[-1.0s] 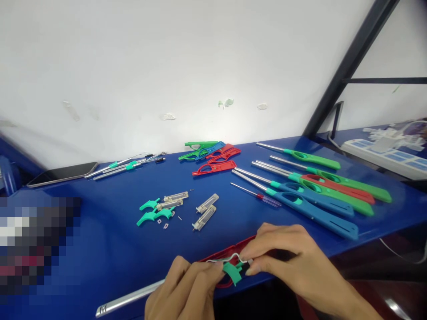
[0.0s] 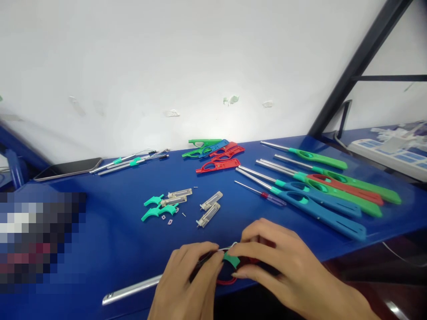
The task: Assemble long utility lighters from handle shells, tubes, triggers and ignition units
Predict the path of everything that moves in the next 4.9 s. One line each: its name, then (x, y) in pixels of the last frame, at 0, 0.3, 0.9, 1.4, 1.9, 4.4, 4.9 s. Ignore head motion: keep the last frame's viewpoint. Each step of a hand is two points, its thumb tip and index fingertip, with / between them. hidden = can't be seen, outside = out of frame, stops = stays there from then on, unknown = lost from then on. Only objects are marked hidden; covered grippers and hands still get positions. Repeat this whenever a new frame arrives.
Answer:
red lighter shell with metal tube and green trigger: (222, 265) (222, 265) (220, 266) (220, 267) (220, 268) (233, 269) (235, 268)
left hand: (204, 266)/(223, 254) (206, 269)/(224, 256) (202, 270)/(216, 263) (197, 270)/(217, 258) (196, 266)/(218, 256) unknown
right hand: (236, 269)/(228, 257) (235, 268)/(226, 259) (235, 261)/(230, 257) (236, 262)/(231, 255) (236, 268)/(231, 257) (258, 276)/(255, 276) (260, 270)/(251, 270)

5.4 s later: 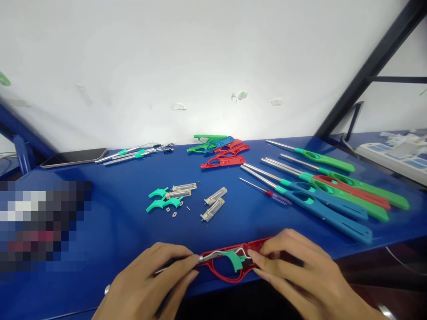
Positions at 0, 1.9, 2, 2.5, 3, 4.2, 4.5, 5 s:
left hand: (191, 269)/(202, 263) (178, 274)/(204, 263) (178, 272)/(205, 262) (178, 278)/(205, 263) (167, 263)/(199, 255) (148, 205)/(155, 211) (163, 213)/(170, 215) (163, 206)/(166, 216)
right hand: (264, 268)/(252, 262) (264, 266)/(252, 262) (264, 265)/(253, 263) (263, 267)/(252, 262) (262, 267)/(254, 265) (218, 193)/(209, 199) (221, 197)/(213, 197) (225, 192)/(226, 195)

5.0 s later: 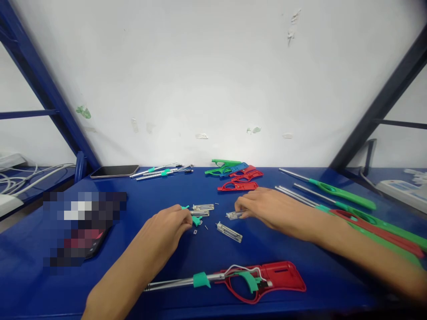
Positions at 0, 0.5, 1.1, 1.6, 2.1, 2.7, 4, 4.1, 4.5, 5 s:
clear plastic fuel tank unit: (236, 215) (234, 214) (233, 220) (233, 223) (244, 226) (246, 228) (248, 226) (248, 225) (248, 224) (243, 235)
small metal lever clip: hidden hidden hidden hidden (218, 221) (230, 225) (234, 224) (234, 224) (234, 223) (249, 222)
left hand: (185, 221)/(187, 231) (184, 222)/(187, 232) (177, 225)/(180, 234) (180, 225)/(184, 231) (218, 217)/(218, 228) (234, 219)/(224, 223) (240, 222)/(241, 226) (240, 220)/(240, 226) (238, 223)/(234, 225) (238, 237)/(220, 238)
right hand: (242, 215)/(243, 218) (240, 217)/(232, 213) (238, 224)/(233, 220) (238, 225)/(232, 221) (244, 229)/(237, 224) (251, 234)/(240, 227) (252, 230)/(241, 224) (253, 230)/(242, 224) (253, 229)/(243, 223) (265, 230)/(237, 225)

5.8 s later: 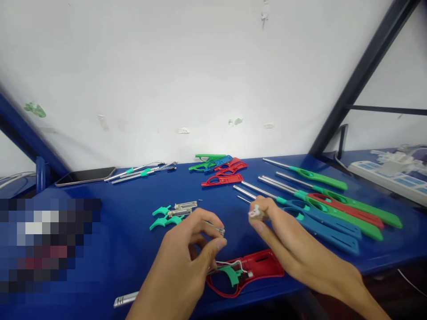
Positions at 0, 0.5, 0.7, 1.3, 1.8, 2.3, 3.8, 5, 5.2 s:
red lighter shell with metal tube and green trigger: (223, 276) (229, 278) (229, 277) (233, 278) (236, 273) (241, 271) (234, 275) stops
clear plastic fuel tank unit: (258, 212) (262, 271) (261, 280) (260, 274) (258, 246) (253, 242) (250, 251) (246, 256) (246, 256)
small metal lever clip: (252, 214) (257, 282) (255, 290) (253, 285) (248, 250) (243, 245) (239, 255) hidden hidden
left hand: (224, 237)/(221, 235) (217, 271)/(229, 260) (214, 273)/(228, 264) (218, 265)/(230, 251) (222, 262)/(235, 257) (228, 251)/(234, 273) (227, 255)/(239, 256) (220, 256)/(227, 279) (220, 255)/(229, 278)
right hand: (251, 223)/(250, 224) (248, 251)/(238, 265) (248, 252)/(239, 261) (245, 254)/(238, 262) (255, 254)/(248, 252) (254, 250)/(245, 251) (248, 252)/(238, 254) (249, 260)/(239, 257) (248, 262)/(239, 258)

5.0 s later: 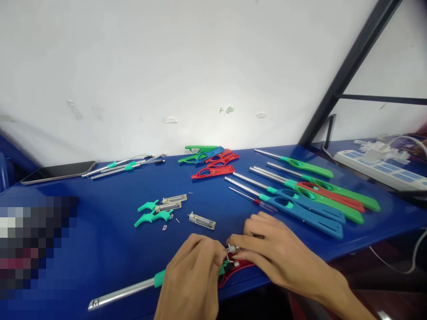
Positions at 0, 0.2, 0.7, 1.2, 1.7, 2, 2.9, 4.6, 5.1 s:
clear plastic fuel tank unit: (236, 248) (236, 248) (238, 245) (238, 247) (239, 248) (239, 248) (243, 251) (249, 255) (248, 256)
left hand: (209, 250)/(216, 273) (209, 249)/(218, 272) (212, 251)/(225, 252) (214, 254)/(230, 254) (213, 255)/(232, 256) (213, 255)/(230, 257) (203, 273)/(216, 255) unknown
right hand: (239, 252)/(229, 249) (237, 254)/(229, 250) (241, 247)/(230, 243) (241, 248)/(229, 245) (240, 252)/(230, 246) (240, 253)/(229, 247) (242, 254)/(232, 251) (250, 271)/(241, 263) (248, 243)/(235, 224)

